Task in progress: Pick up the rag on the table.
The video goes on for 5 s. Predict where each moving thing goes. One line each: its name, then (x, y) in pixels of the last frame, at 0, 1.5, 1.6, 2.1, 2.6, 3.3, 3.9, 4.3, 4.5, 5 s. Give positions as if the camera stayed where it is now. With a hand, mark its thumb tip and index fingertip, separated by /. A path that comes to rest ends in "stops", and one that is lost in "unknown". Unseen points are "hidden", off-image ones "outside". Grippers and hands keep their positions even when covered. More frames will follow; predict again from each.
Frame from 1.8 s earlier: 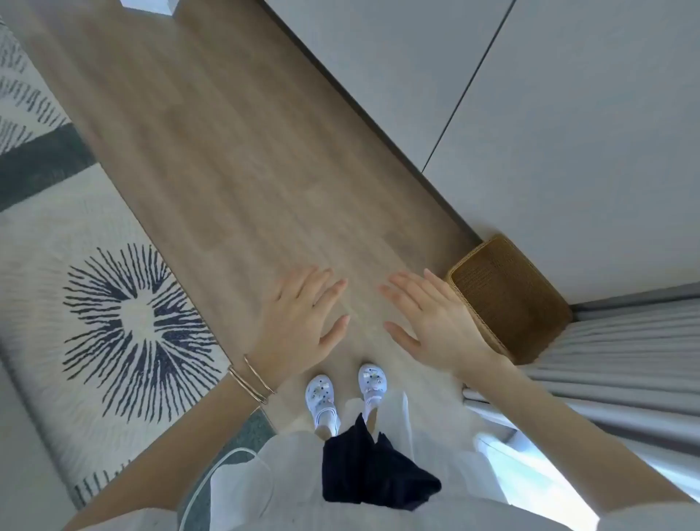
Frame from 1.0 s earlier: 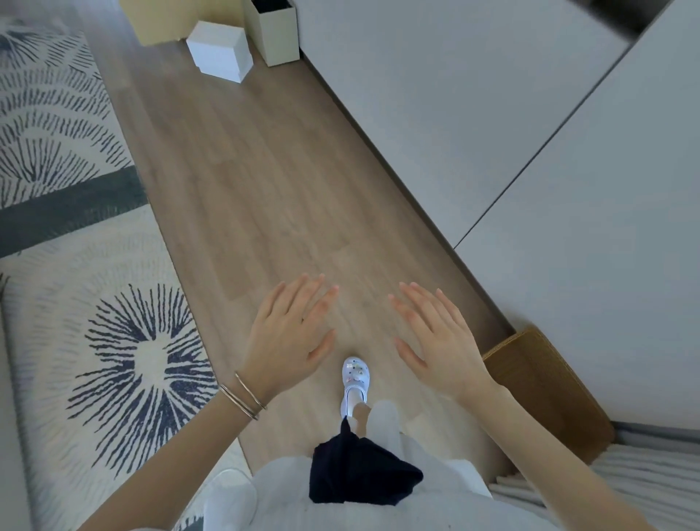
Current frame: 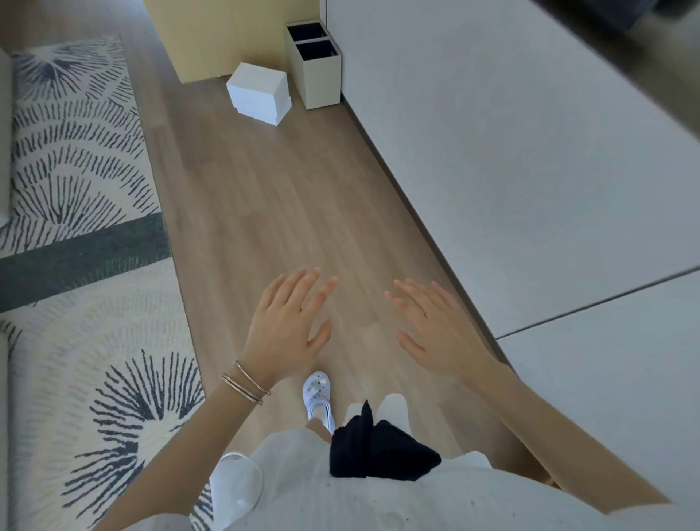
left hand: (327, 316)/(328, 281) (279, 58)/(277, 46) (269, 48)/(268, 37) outside outside outside outside outside outside outside
right hand: (398, 328)/(391, 293) (319, 50)/(315, 40) (307, 43)/(305, 36) outside outside outside outside outside outside outside

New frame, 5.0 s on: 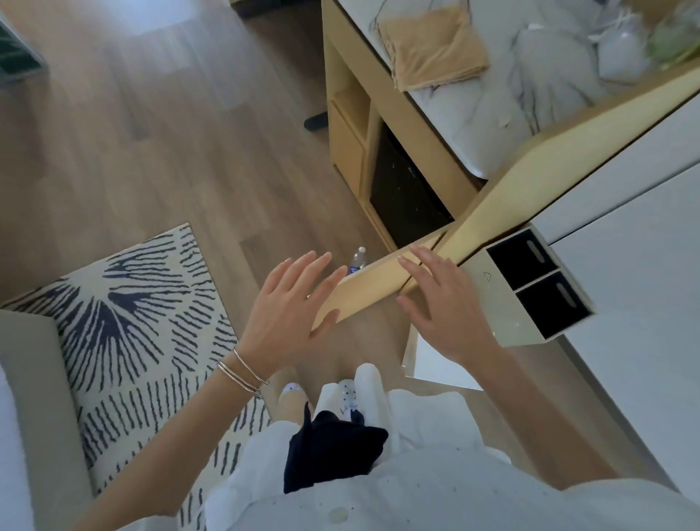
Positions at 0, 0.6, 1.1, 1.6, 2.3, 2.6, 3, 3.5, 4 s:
tan cloth rag: (432, 47) (432, 47) (432, 47) (432, 47) (432, 47) (432, 47) (428, 58) (418, 36) (413, 39)
left hand: (334, 306)/(335, 269) (252, 206)/(271, 182) (222, 146)/(249, 127) (264, 90)/(289, 77) (357, 24)/(380, 22) (389, 10)/(408, 14) (399, 29)/(426, 30) (396, 29)/(425, 29) (399, 18)/(439, 6)
right hand: (400, 293)/(402, 262) (302, 212)/(322, 191) (264, 145)/(292, 131) (303, 99)/(331, 91) (391, 50)/(415, 36) (418, 6)/(444, 4) (445, 16)/(469, 24) outside/(463, 1) outside/(450, 4)

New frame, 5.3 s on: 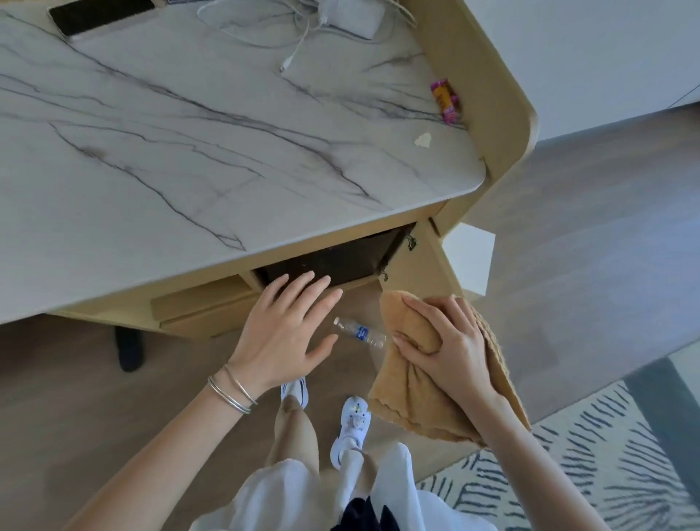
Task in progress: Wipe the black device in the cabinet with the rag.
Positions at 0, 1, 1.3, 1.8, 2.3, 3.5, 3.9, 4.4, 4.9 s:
tan cloth rag: (437, 370) (388, 334) (377, 317) (381, 296) (373, 300) (362, 289) (360, 303) (366, 297) (365, 291)
left hand: (330, 329)/(331, 292) (335, 332)/(336, 309) (337, 319)/(337, 300) (342, 295)/(346, 276) (336, 296)/(340, 278) (327, 295)/(330, 279) stops
right hand: (400, 329)/(407, 297) (378, 310)/(380, 290) (373, 297)/(373, 282) (374, 279)/(378, 269) (369, 284)/(374, 272) (361, 275)/(365, 266) (356, 288)/(358, 278) (364, 281)/(367, 272) (366, 276)/(371, 268)

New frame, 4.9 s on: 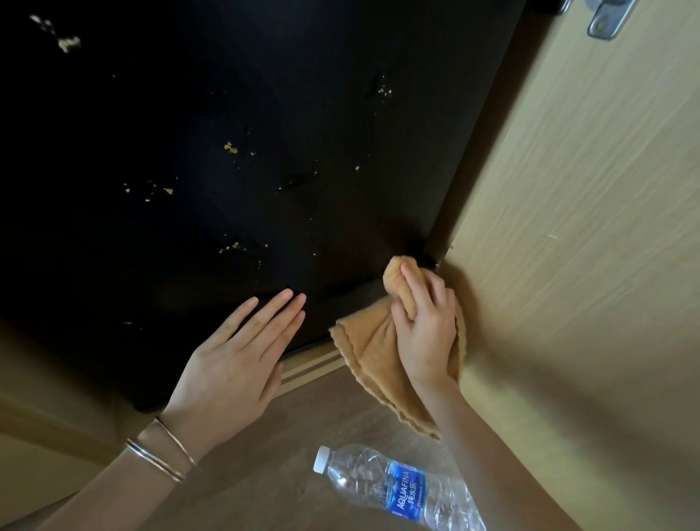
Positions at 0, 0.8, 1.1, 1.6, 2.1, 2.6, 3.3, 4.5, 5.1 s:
tan cloth rag: (396, 345) (415, 331) (388, 323) (341, 353) (333, 358) (322, 360) (326, 394) (184, 391) (238, 414)
left hand: (281, 356)/(291, 307) (279, 356)/(291, 304) (279, 356)/(291, 305) (246, 382)/(263, 328) (215, 372)/(232, 312) (113, 373)/(132, 298) (76, 375)/(93, 295) (40, 375)/(50, 296) (45, 382)/(59, 298)
right hand: (395, 293)/(404, 266) (428, 278)/(447, 252) (390, 271)/(399, 244) (332, 305)/(332, 272) (322, 313)/(320, 279) (306, 315)/(303, 278) (311, 350)/(308, 311) (161, 335)/(147, 295) (213, 373)/(187, 345)

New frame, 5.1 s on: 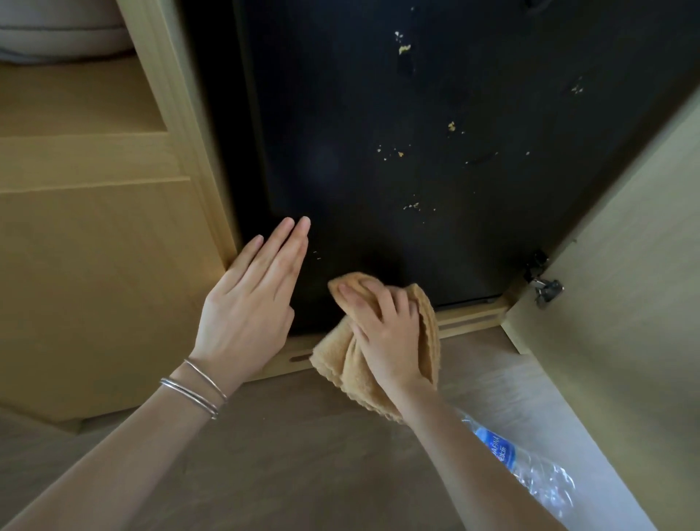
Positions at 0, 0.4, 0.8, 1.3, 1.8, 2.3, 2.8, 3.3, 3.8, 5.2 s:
tan cloth rag: (375, 345) (379, 313) (418, 330) (390, 305) (339, 311) (342, 295) (349, 298) (353, 310) (418, 310) (339, 387)
left hand: (279, 281)/(298, 224) (298, 285)/(315, 230) (296, 289)/(317, 233) (285, 277)/(307, 223) (255, 274)/(265, 212) (265, 271)/(274, 213) (268, 273)/(279, 215) (307, 251)/(321, 188) (306, 261)/(335, 205) (293, 290)/(326, 242)
right hand: (354, 311)/(346, 282) (366, 277)/(369, 246) (440, 287)/(453, 264) (400, 263)/(413, 234) (323, 275)/(315, 249) (331, 254)/(326, 222) (334, 263)/(329, 230) (335, 274)/(328, 245) (446, 268)/(466, 242) (341, 350)/(340, 319)

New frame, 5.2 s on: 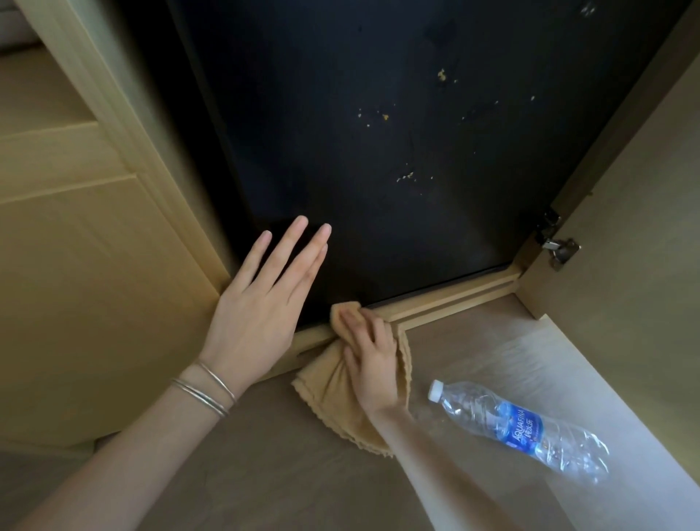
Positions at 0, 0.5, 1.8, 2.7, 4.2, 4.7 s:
tan cloth rag: (351, 379) (350, 366) (698, 188) (604, 156) (457, 214) (412, 133)
left hand: (288, 286)/(317, 231) (287, 281)/(314, 229) (474, 76)/outside outside (292, 184)/(292, 77) (286, 199)/(288, 95)
right hand: (349, 340)/(344, 308) (356, 325)/(364, 292) (699, 86)/outside (563, 89)/outside (452, 152)/(454, 82) (407, 56)/outside

